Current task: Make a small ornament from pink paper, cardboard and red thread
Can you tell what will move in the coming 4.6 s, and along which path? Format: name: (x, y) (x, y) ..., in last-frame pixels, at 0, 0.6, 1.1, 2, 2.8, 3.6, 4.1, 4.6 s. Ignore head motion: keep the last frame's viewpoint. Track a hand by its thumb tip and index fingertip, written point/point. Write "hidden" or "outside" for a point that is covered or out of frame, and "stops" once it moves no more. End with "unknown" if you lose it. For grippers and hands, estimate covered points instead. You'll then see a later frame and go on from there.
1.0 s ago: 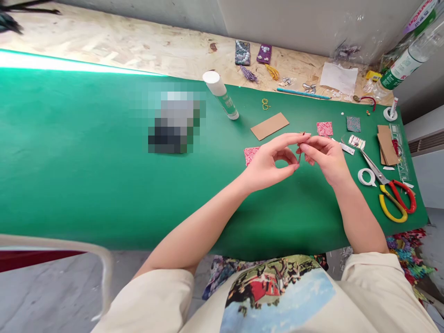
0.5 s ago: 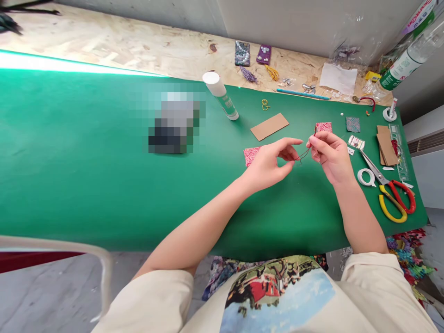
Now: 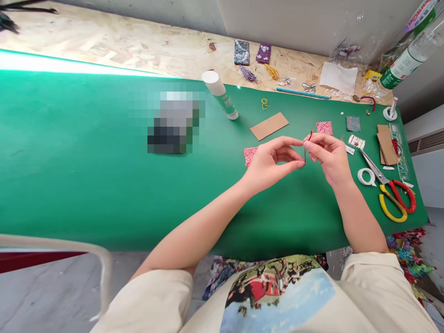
red thread with gold bead: (305, 153) (302, 158) (300, 164) (299, 164) (297, 165) (297, 161) stops
left hand: (307, 164)/(303, 146) (302, 176)/(300, 164) (301, 185)/(295, 185) (292, 160)/(295, 153) (287, 164)/(290, 167) (284, 175)/(290, 178) (288, 178)/(284, 173) (284, 174)/(285, 179)
right hand: (301, 145)/(307, 147) (295, 148)/(299, 150) (299, 147)/(300, 150) (300, 146)/(300, 151) (305, 168)/(300, 170) (305, 179)/(301, 179) (303, 185)/(301, 189) (302, 183)/(304, 189)

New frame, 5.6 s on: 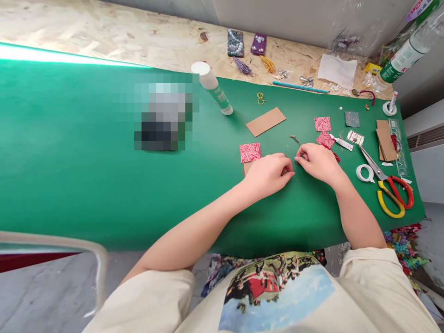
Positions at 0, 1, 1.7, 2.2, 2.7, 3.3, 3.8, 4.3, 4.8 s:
left hand: (291, 172)/(288, 177) (290, 177)/(284, 181) (293, 174)/(290, 177) (297, 167)/(293, 173) (286, 163)/(290, 163) (291, 162)/(287, 168) (290, 160)/(288, 164) (286, 156)/(285, 160) (284, 156)/(284, 161)
right hand: (298, 158)/(299, 161) (309, 182)/(307, 185) (307, 182)/(307, 187) (300, 178)/(302, 183) (304, 180)/(299, 179) (300, 180)/(301, 184) (298, 166)/(298, 168) (297, 162)/(296, 163) (296, 160)/(296, 162)

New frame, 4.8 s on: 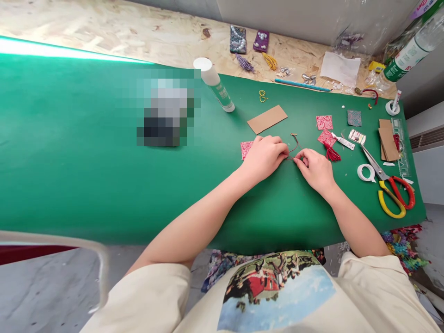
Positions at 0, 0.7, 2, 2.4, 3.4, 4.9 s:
red thread with gold bead: (292, 156) (297, 157) (295, 157) (295, 157) (296, 164) (303, 163)
left hand: (285, 154)/(285, 159) (284, 154)/(285, 157) (285, 154)/(285, 158) (285, 154)/(285, 158) (279, 139)/(281, 142) (278, 142)/(284, 143)
right hand: (297, 158)/(297, 161) (309, 158)/(311, 160) (306, 160)/(300, 156) (308, 158)/(303, 154) (313, 204)/(308, 199) (301, 146)/(304, 147)

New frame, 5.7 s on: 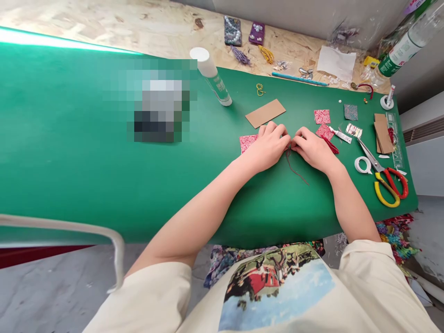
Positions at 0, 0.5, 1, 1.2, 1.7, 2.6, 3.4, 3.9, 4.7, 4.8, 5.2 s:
red thread with gold bead: (288, 155) (290, 153) (294, 154) (299, 147) (300, 150) (297, 143) (295, 139) stops
left hand: (285, 143)/(285, 146) (284, 145)/(287, 146) (284, 142)/(285, 147) (287, 144)/(289, 146) (291, 148)/(290, 147) (292, 144)/(291, 145) (298, 143)/(292, 146) (296, 140)/(292, 144) (299, 141)/(292, 143) (299, 143)/(291, 142) (303, 142)/(287, 137)
right hand: (294, 145)/(293, 147) (289, 159)/(295, 156) (294, 159)/(296, 162) (298, 144)/(300, 145) (295, 146)/(294, 144) (298, 148)/(293, 140) (294, 152)/(293, 139) (294, 151)/(293, 137) (296, 151)/(294, 135) (296, 150)/(294, 134) (293, 154)/(290, 136)

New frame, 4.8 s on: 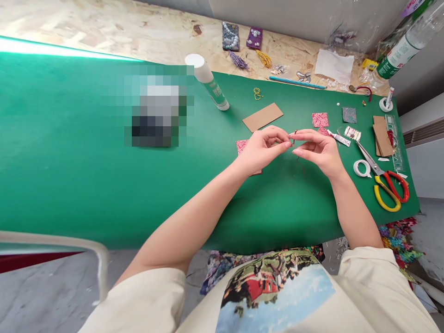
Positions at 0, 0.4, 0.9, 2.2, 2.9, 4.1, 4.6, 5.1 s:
red thread with gold bead: (294, 142) (292, 144) (290, 142) (292, 150) (293, 150) (298, 152) stops
left hand: (295, 148)/(288, 146) (300, 147)/(284, 142) (301, 144)/(281, 136) (301, 155)/(278, 144) (304, 157)/(282, 142) (306, 163)/(293, 151) (309, 158)/(296, 157) (312, 157)/(295, 162)
right hand: (293, 155)/(290, 138) (290, 159)/(286, 140) (291, 160)/(287, 140) (290, 164)/(288, 142) (293, 155)/(290, 139) (296, 146)/(300, 142) (298, 145)/(301, 140) (300, 144)/(302, 140)

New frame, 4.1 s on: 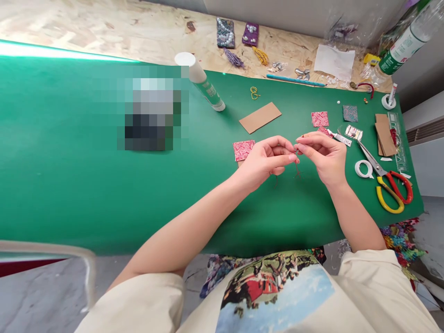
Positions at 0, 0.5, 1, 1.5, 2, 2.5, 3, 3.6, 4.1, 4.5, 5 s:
red thread with gold bead: (297, 154) (297, 156) (298, 154) (303, 154) (304, 158) (299, 166) (298, 170) (297, 161) (297, 161) (297, 162) (295, 165)
left hand: (305, 166)/(291, 153) (308, 160)/(295, 158) (311, 160)/(294, 164) (310, 159)/(305, 163) (305, 178)/(306, 188) (301, 191)/(298, 202) (302, 206)/(291, 217) (290, 176)/(295, 176) (292, 171)/(291, 175) stops
right hand: (295, 147)/(298, 143) (296, 147)/(300, 142) (298, 146)/(301, 141) (306, 137)/(308, 133) (300, 135)/(301, 131) (295, 142)/(291, 135) (294, 141)/(289, 138) (301, 161)/(303, 164) (305, 162)/(303, 166) (306, 161)/(304, 165) (309, 158)/(302, 159)

